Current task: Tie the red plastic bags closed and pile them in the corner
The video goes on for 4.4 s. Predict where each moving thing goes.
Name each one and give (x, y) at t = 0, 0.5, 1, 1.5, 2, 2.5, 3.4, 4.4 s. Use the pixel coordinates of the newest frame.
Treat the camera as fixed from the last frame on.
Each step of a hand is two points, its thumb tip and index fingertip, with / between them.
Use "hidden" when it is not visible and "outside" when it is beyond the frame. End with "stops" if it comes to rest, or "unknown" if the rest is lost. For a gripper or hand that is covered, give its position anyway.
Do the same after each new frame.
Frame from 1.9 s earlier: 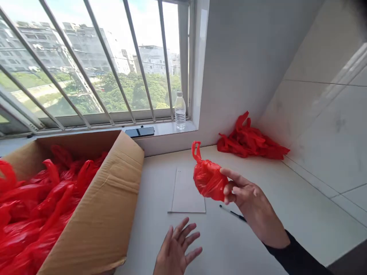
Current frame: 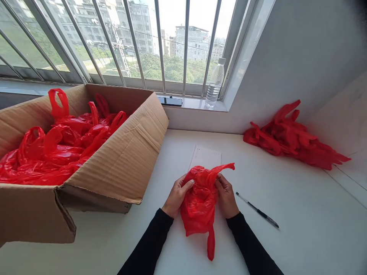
red plastic bag: (200, 200) (205, 200) (206, 196) (199, 193) (198, 189) (204, 185) (207, 177) (210, 190)
left hand: (195, 180)/(199, 175) (200, 187)/(201, 177) (200, 185)/(201, 175) (196, 180)/(197, 174) (194, 178)/(194, 171) (200, 183)/(201, 176) (203, 188)/(200, 172) (201, 182)/(205, 174)
right hand: (214, 179)/(209, 178) (216, 178)/(211, 175) (218, 176)/(212, 174) (213, 180)/(211, 174) (213, 182)/(209, 171) (213, 183)/(212, 169) (214, 181)/(219, 166) (214, 181)/(212, 178)

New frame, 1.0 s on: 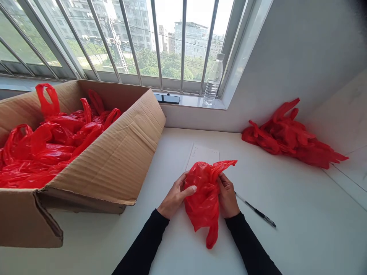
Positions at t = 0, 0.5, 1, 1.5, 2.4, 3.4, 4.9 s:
red plastic bag: (203, 196) (196, 193) (194, 189) (200, 184) (204, 177) (207, 190) (204, 195)
left hand: (197, 185)/(198, 174) (193, 180)/(194, 173) (191, 178)/(191, 171) (196, 183)/(198, 175) (199, 188)/(197, 171) (198, 182)/(202, 174) (194, 180)/(196, 172)
right hand: (215, 176)/(209, 173) (210, 180)/(208, 174) (209, 182)/(206, 170) (209, 183)/(210, 168) (211, 181)/(216, 166) (211, 181)/(209, 177) (211, 180)/(211, 175)

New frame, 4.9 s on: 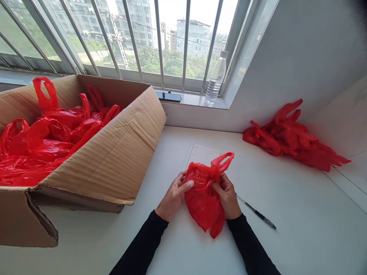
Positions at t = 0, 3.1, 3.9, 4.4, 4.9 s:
left hand: (195, 180)/(196, 172) (49, 192)/(53, 190) unknown

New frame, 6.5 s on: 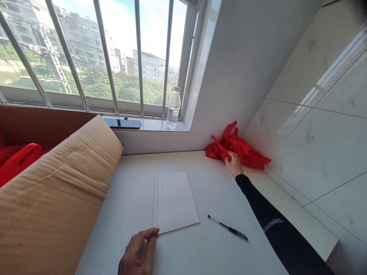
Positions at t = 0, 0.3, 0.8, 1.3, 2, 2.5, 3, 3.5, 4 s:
red plastic bag: (222, 153) (216, 162) (153, 242) (169, 245) (166, 247) (166, 247) (164, 235) (165, 236) (170, 234)
left hand: (154, 237)/(155, 231) (154, 236)/(155, 231) (150, 236)/(165, 222) (167, 233)/(174, 222) (162, 231)/(169, 233) (167, 234)/(168, 224) (164, 237)/(164, 226) (168, 239)/(167, 224) (175, 245)/(173, 227)
right hand: (223, 155)/(226, 151) (223, 162)/(222, 153) (185, 219)/(183, 203) (179, 224)/(171, 219) (180, 223)/(171, 221) (173, 231)/(167, 230) (176, 229)/(173, 232) (178, 227)/(173, 225) (182, 220)/(177, 219)

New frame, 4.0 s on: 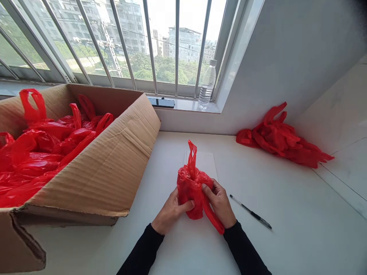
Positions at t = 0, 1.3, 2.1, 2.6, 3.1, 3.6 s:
left hand: (196, 199)/(196, 187) (194, 194)/(196, 188) (196, 196)/(191, 176) (190, 190)/(190, 178) (188, 189)/(192, 179) (184, 187)/(188, 183)
right hand: (204, 185)/(199, 183) (208, 182)/(204, 177) (205, 186)/(203, 186) (202, 189)/(199, 187) (203, 193)/(199, 183) (205, 187)/(200, 189)

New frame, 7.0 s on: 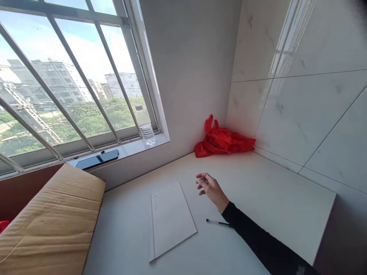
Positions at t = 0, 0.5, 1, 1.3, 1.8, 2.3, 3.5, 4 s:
red plastic bag: hidden (225, 141) (203, 174) (169, 266) (175, 265) (175, 263) (175, 262) (176, 259)
right hand: (200, 179)/(197, 178) (221, 146)/(218, 142) (211, 175)/(205, 160) (203, 234)/(199, 229) (180, 239)/(176, 232) (177, 243)/(174, 228) (181, 237)/(180, 222) (182, 234)/(179, 217)

